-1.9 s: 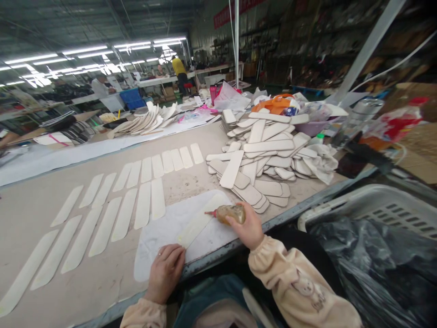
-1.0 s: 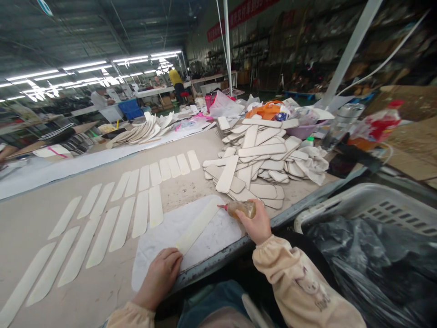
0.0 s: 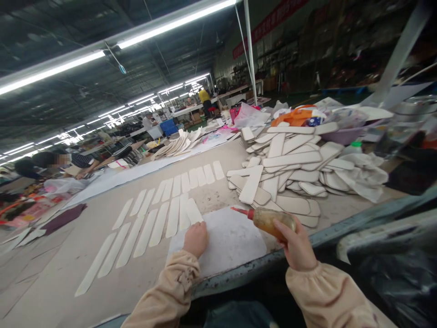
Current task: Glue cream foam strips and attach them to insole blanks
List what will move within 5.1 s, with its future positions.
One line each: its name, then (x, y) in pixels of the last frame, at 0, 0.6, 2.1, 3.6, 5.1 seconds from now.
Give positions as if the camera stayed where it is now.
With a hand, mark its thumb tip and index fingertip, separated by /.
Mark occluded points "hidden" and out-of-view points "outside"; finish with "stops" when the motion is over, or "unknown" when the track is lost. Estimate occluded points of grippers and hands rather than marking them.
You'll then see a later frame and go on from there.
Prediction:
glue bottle with red nozzle: (272, 222) (274, 222) (302, 210) (228, 255) (231, 253)
cream foam strip: hidden hidden (255, 179) (224, 241) (225, 238)
left hand: (203, 231)/(203, 230) (205, 227)/(206, 226) (251, 196)/(247, 199) (205, 271)/(210, 267) (206, 271)/(210, 267)
right hand: (275, 220)/(280, 214) (277, 220)/(280, 214) (313, 209)/(311, 213) (231, 259)/(236, 242) (232, 256)/(238, 240)

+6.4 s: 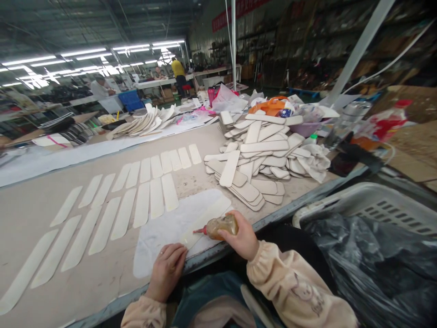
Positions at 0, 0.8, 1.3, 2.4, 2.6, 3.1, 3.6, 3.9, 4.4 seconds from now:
glue bottle with red nozzle: (221, 228) (248, 202) (256, 202) (265, 198) (269, 196) (279, 193) (277, 193) (276, 193) (243, 211)
cream foam strip: (204, 221) (205, 222) (194, 217) (180, 184) (183, 183) stops
cream foam strip: hidden hidden hidden hidden hidden (234, 166) (237, 163) (236, 162) (203, 226)
left hand: (184, 254)/(187, 251) (186, 250)/(187, 253) (185, 248)/(186, 251) (187, 202)/(189, 205) (189, 200)/(188, 202) (220, 180)/(213, 180) (232, 179)/(229, 177) (227, 177)/(224, 175) (184, 239)/(184, 234)
right hand: (222, 229)/(228, 215) (248, 202)/(257, 194) (256, 202)/(266, 194) (267, 199)/(274, 192) (273, 196)/(279, 190) (285, 192)/(287, 188) (284, 191)/(285, 189) (283, 192)/(284, 189) (245, 211)/(251, 202)

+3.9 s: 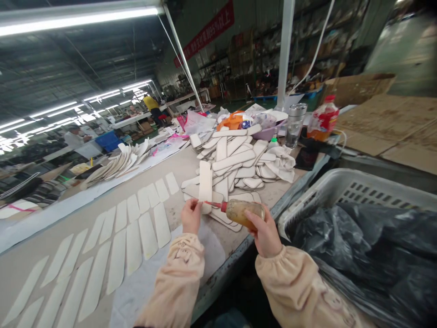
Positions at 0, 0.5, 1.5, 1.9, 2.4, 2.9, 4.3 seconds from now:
glue bottle with red nozzle: (244, 213) (215, 243) (205, 255) (219, 231) (188, 284) (196, 282) (223, 231)
cream foam strip: (206, 186) (181, 272) (176, 276) (180, 270) (175, 274) (176, 271) (181, 269)
left hand: (200, 204)/(198, 202) (162, 295)/(163, 288) (163, 321)/(168, 313) (164, 321)/(169, 311) (163, 321)/(170, 312) (163, 321)/(169, 313) (166, 315)/(169, 311)
right hand: (247, 211)/(252, 205) (216, 243)/(223, 229) (205, 257)/(211, 240) (218, 233)/(227, 219) (190, 287)/(196, 262) (199, 282)/(202, 261) (222, 232)/(230, 219)

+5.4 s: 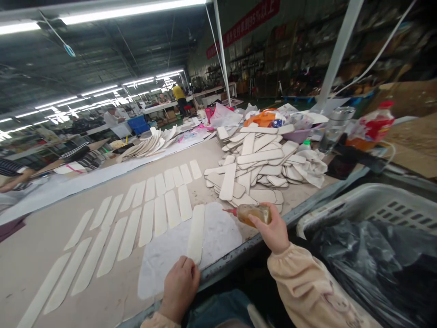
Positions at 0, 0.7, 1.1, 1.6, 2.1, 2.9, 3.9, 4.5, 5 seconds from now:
glue bottle with red nozzle: (252, 215) (258, 213) (259, 211) (265, 206) (268, 204) (242, 224) (225, 242) (252, 226) hidden
cream foam strip: (197, 233) (197, 199) stops
cream foam strip: hidden hidden hidden (231, 179) (232, 176) (204, 250) (202, 254) (204, 248) (195, 256)
left hand: (194, 265)/(195, 271) (206, 215)/(204, 217) (206, 213)/(206, 216) (217, 200)/(214, 200) (228, 192)/(226, 195) (183, 270)/(184, 260) (181, 280)/(187, 274) stops
right hand: (252, 215)/(262, 206) (258, 214)/(267, 205) (259, 212)/(268, 203) (268, 207)/(276, 199) (271, 205)/(277, 199) (244, 225)/(250, 214) (225, 244)/(231, 231) (250, 226)/(259, 216) unknown

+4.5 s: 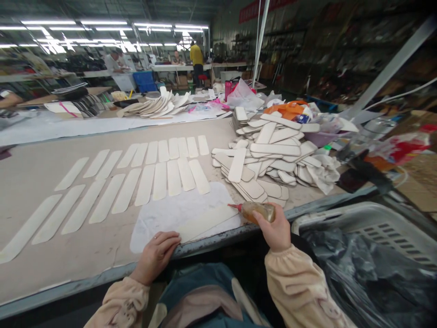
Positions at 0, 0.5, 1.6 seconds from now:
cream foam strip: (204, 221) (194, 227) (204, 221)

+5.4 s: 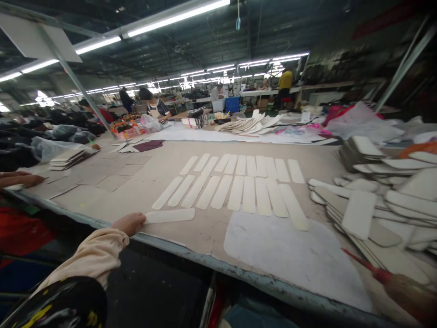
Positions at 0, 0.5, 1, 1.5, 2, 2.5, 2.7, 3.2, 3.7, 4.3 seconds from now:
glue bottle with red nozzle: hidden hidden outside outside outside outside outside (366, 297) (336, 284) (395, 289)
cream foam strip: (169, 216) (169, 217) (201, 212) stops
cream foam strip: hidden hidden (400, 215) (414, 216) (423, 216) (418, 259) (347, 265) (340, 265) (336, 261) (335, 263)
left hand: (147, 220)/(147, 223) (121, 240)/(119, 234) (255, 220)/(252, 217) (375, 231)/(364, 228) (380, 228)/(368, 230) (352, 246)/(347, 242) (291, 255)/(297, 256) (277, 271)/(286, 267) stops

